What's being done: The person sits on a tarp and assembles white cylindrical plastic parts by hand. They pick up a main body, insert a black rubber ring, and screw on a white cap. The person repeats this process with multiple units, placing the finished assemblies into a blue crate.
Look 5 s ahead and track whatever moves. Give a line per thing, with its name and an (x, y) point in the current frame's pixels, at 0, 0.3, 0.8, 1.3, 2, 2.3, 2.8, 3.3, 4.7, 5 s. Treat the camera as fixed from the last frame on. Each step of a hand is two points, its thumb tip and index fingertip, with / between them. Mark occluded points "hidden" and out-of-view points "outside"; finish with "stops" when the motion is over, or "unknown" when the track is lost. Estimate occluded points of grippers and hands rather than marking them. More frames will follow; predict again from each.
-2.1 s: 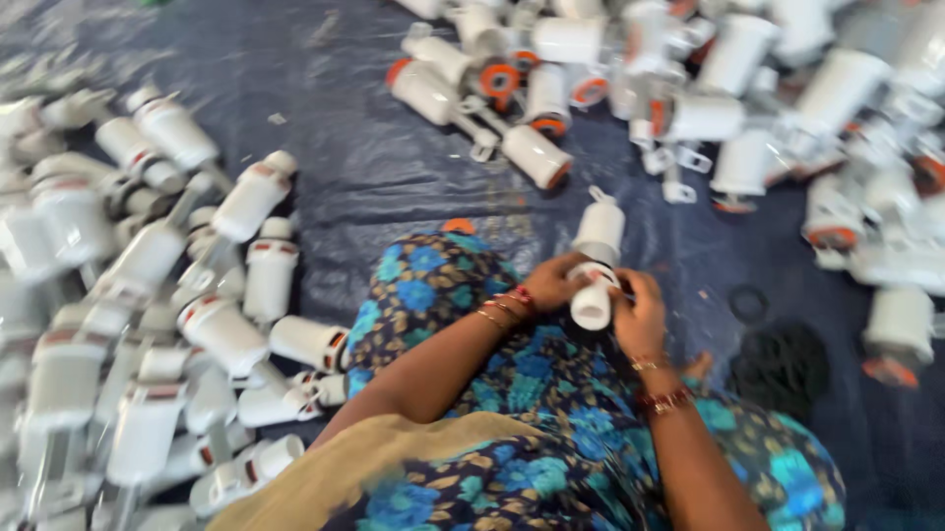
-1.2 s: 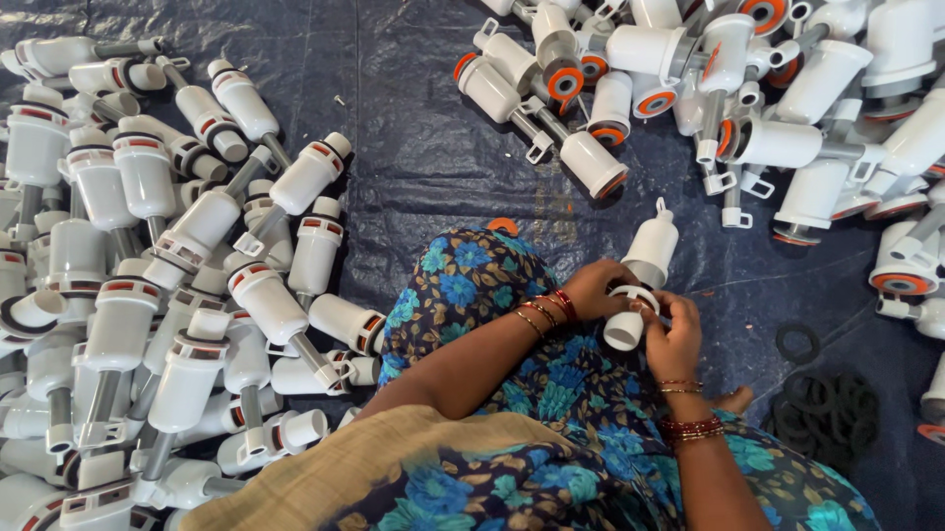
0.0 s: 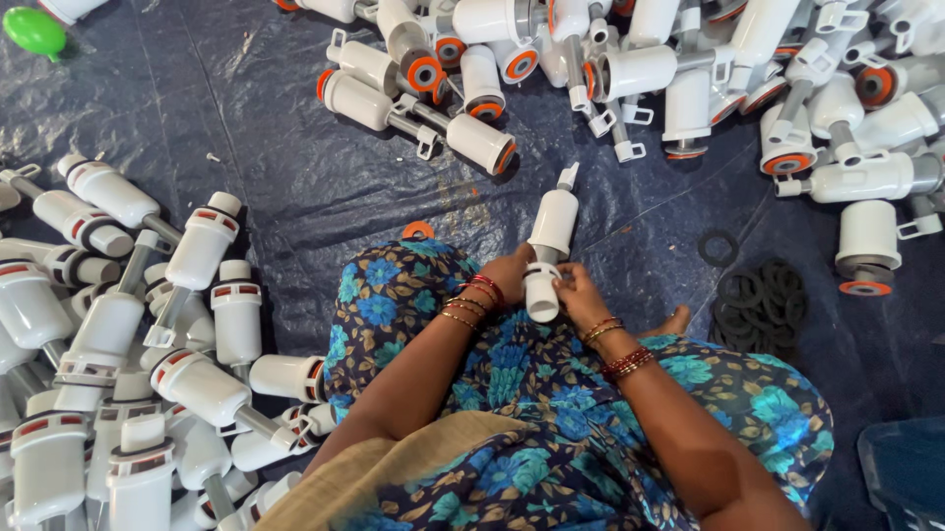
white plastic flush valve with slotted cap: (549, 248) (558, 234) (557, 232) (555, 231) (556, 236) (553, 242) (541, 254) (544, 250) (557, 231) (552, 228)
left hand: (529, 283)/(530, 255) (540, 259)/(549, 233) (543, 248)/(549, 236) (540, 241)/(541, 233) (547, 266)/(549, 244) (546, 273)/(555, 255) (538, 290)/(536, 273) (556, 284)/(535, 260) (551, 259)/(550, 228) (548, 266)/(548, 237)
right hand: (551, 275)/(553, 265) (582, 255)/(581, 243) (577, 259)/(578, 241) (574, 257)/(579, 243) (561, 266)/(572, 246) (551, 282)/(562, 259) (535, 291)/(545, 279) (543, 288)/(543, 275) (578, 259)/(578, 242) (565, 264)/(576, 241)

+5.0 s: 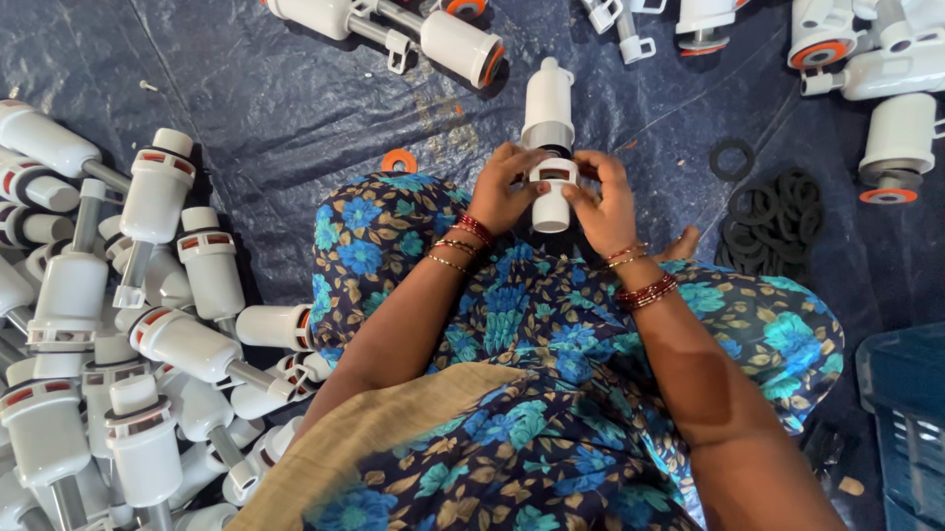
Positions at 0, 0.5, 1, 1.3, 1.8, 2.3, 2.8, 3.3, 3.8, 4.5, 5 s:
white plastic flush valve with slotted cap: (549, 146) (548, 144) (548, 141) (548, 144) (537, 151) (540, 148) (538, 153) (533, 157) (530, 159) (530, 167) (529, 174)
left hand: (545, 189)/(545, 156) (539, 183)/(534, 154) (543, 188)/(536, 155) (541, 196)/(538, 162) (538, 199)/(546, 171) (544, 200)/(544, 169) (541, 196)/(543, 169) (538, 200)/(544, 174) (531, 196)/(539, 176) (527, 205)/(537, 188) (529, 205)/(536, 193)
right hand: (564, 186)/(575, 159) (567, 190)/(574, 160) (561, 194)/(570, 162) (559, 201)/(569, 172) (540, 199)/(560, 173) (553, 195)/(557, 171) (545, 194)/(553, 171) (542, 198)/(548, 177) (539, 198)/(543, 179) (536, 206)/(544, 191) (536, 209)/(540, 199)

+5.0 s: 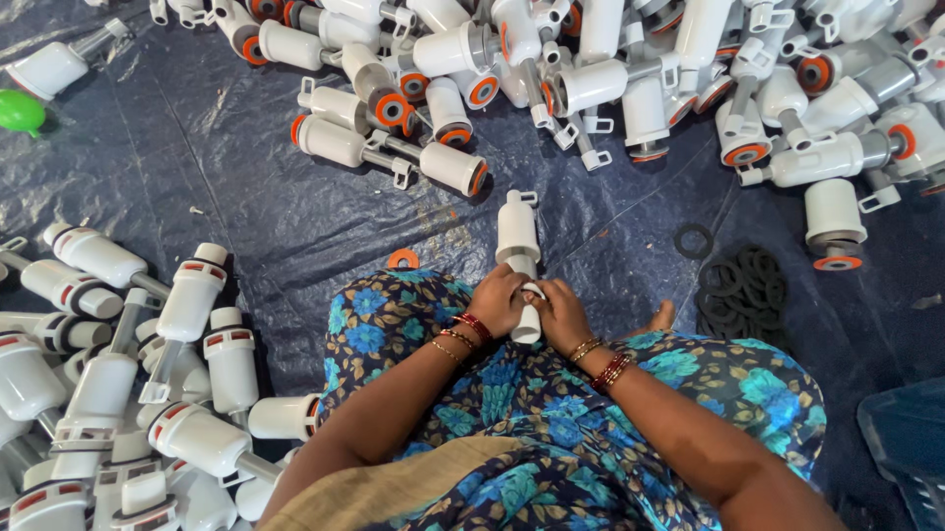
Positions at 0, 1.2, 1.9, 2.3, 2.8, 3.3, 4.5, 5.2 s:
white plastic flush valve with slotted cap: (520, 264) (525, 245) (517, 247) (513, 254) (501, 285) (494, 296) (506, 303) (485, 273)
left hand: (522, 291)/(528, 280) (514, 261)/(515, 253) (515, 271)/(512, 250) (513, 286)/(518, 267) (492, 327)/(500, 303) (486, 344)/(492, 320) (499, 375)/(507, 338) (494, 345)/(468, 281)
right hand: (530, 295)/(533, 286) (547, 262)/(538, 252) (535, 279)/(537, 257) (517, 290)/(529, 268) (496, 332)/(508, 311) (494, 347)/(502, 324) (520, 375)/(516, 341) (497, 321)/(500, 299)

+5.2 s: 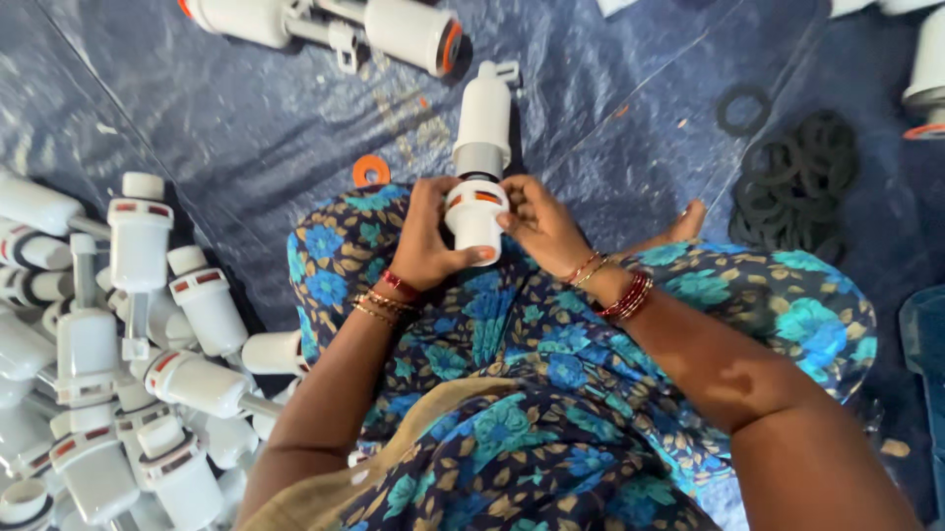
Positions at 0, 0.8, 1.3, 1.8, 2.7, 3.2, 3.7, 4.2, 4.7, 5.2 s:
white plastic flush valve with slotted cap: (480, 167) (496, 144) (515, 140) (519, 136) (522, 128) (520, 130) (541, 166) (540, 158) (528, 162) (547, 133)
left hand: (494, 254)/(459, 181) (488, 195)/(477, 144) (512, 190)/(499, 135) (517, 194)/(498, 135) (520, 178)/(506, 137) (494, 184)/(498, 127) (437, 157)/(501, 149) (432, 141)/(505, 139) (466, 132)/(482, 120) (505, 86)/(505, 64)
right hand: (498, 221)/(500, 194) (505, 180)/(511, 145) (529, 161)/(537, 131) (532, 165)/(542, 134) (539, 163)/(548, 146) (530, 178)/(546, 143) (570, 197)/(574, 113) (556, 186)/(562, 116) (519, 198)/(525, 126) (533, 173)/(563, 88)

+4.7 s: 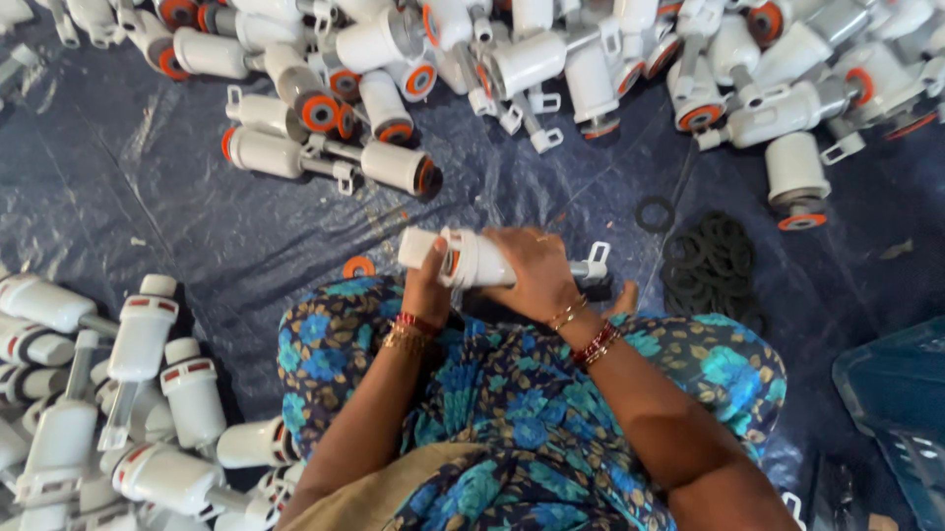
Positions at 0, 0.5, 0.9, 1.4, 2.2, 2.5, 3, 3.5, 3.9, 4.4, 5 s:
white plastic flush valve with slotted cap: (492, 261) (502, 233) (502, 235) (478, 251) (490, 274) (491, 248) (493, 284) (489, 232) (489, 244) (484, 251) (488, 261)
left hand: (439, 240)/(453, 232) (465, 198)/(466, 185) (476, 200)/(475, 188) (476, 216)/(464, 212) (511, 250)/(491, 220) (510, 225)/(494, 196) (507, 265)/(519, 230) (492, 204)/(466, 185) (490, 222)/(470, 200) (486, 237)/(470, 210) (498, 241)/(490, 208)
right hand: (486, 290)/(486, 230) (493, 265)/(510, 198) (493, 275)/(507, 205) (473, 304)/(482, 228) (480, 325)/(478, 245) (471, 292)/(490, 223) (474, 325)/(461, 247) (477, 267)/(512, 209) (475, 270)/(519, 214) (477, 276)/(509, 228) (483, 316)/(479, 236)

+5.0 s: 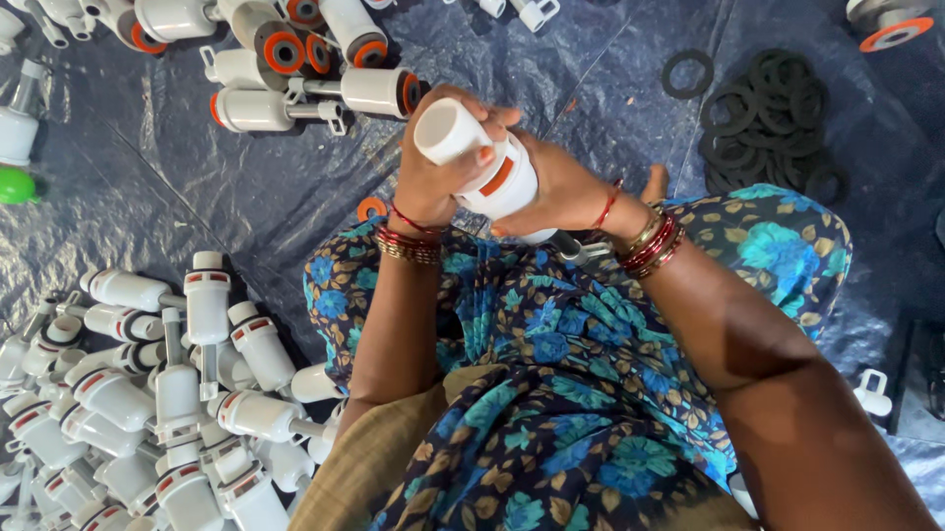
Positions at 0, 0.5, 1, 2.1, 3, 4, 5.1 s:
white plastic flush valve with slotted cap: (492, 174) (483, 161) (481, 144) (475, 149) (477, 158) (484, 185) (494, 176)
left hand: (491, 149)/(478, 113) (473, 123)/(458, 105) (456, 92)/(443, 90) (434, 101)/(422, 100) (446, 125)/(429, 112) (482, 161)/(462, 129) (489, 160)/(455, 138)
right hand: (500, 234)/(484, 147) (476, 207)/(495, 135) (472, 179)/(506, 110) (462, 189)/(497, 113) (482, 191)/(493, 116) (496, 243)/(487, 161) (489, 220)/(501, 132)

